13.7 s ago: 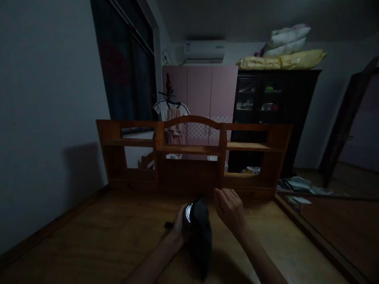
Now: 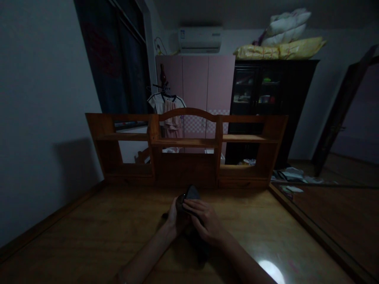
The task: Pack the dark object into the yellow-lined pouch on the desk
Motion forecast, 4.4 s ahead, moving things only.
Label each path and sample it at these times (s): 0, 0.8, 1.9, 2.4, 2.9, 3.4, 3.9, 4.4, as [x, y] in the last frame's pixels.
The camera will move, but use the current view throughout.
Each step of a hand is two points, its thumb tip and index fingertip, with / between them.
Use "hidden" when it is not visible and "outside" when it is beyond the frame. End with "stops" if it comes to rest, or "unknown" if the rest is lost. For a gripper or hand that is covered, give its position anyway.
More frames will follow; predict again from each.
dark gray cloth: [195, 221] [195, 220] [200, 229] [198, 227] [196, 224] [193, 222] [197, 228] [194, 225]
left hand: [182, 198]/[185, 200] [181, 198]/[186, 199] [185, 197]/[192, 212] [187, 197]/[193, 209] [186, 197]/[193, 199] [181, 198]/[186, 200] [184, 197]/[190, 206] [187, 198]/[195, 200]
right hand: [193, 218]/[184, 206] [194, 216]/[185, 205] [199, 205]/[192, 196] [197, 210]/[192, 195] [195, 214]/[187, 200] [194, 219]/[184, 204] [198, 214]/[190, 198] [196, 215]/[188, 199]

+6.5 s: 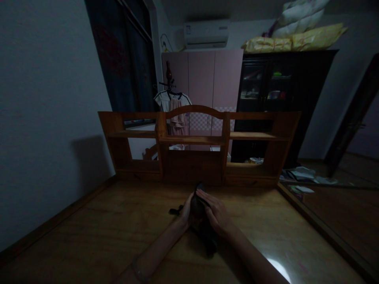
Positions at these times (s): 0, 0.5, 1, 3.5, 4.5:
right hand: [206, 207]/[198, 193] [204, 210]/[195, 197] [203, 212]/[192, 202] [205, 210]/[196, 196] [201, 215]/[191, 200]

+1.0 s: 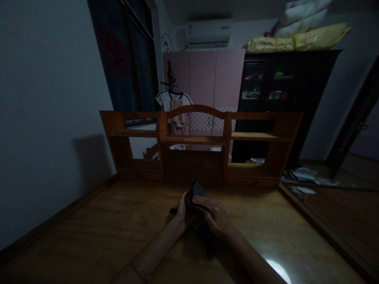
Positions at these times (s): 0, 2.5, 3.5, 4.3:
right hand: [204, 212]/[193, 202] [205, 210]/[197, 195] [202, 215]/[192, 200] [202, 216]/[191, 200]

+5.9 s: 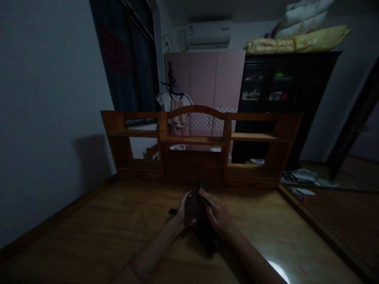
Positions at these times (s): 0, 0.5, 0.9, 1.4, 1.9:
dark gray cloth: [205, 222] [201, 220] [199, 217] stops
left hand: [191, 194]/[197, 203] [191, 195]/[198, 196] [189, 198]/[195, 193] stops
right hand: [207, 207]/[200, 193] [203, 211]/[195, 194] [201, 214]/[192, 197] [200, 217]/[189, 201] [201, 218]/[189, 202]

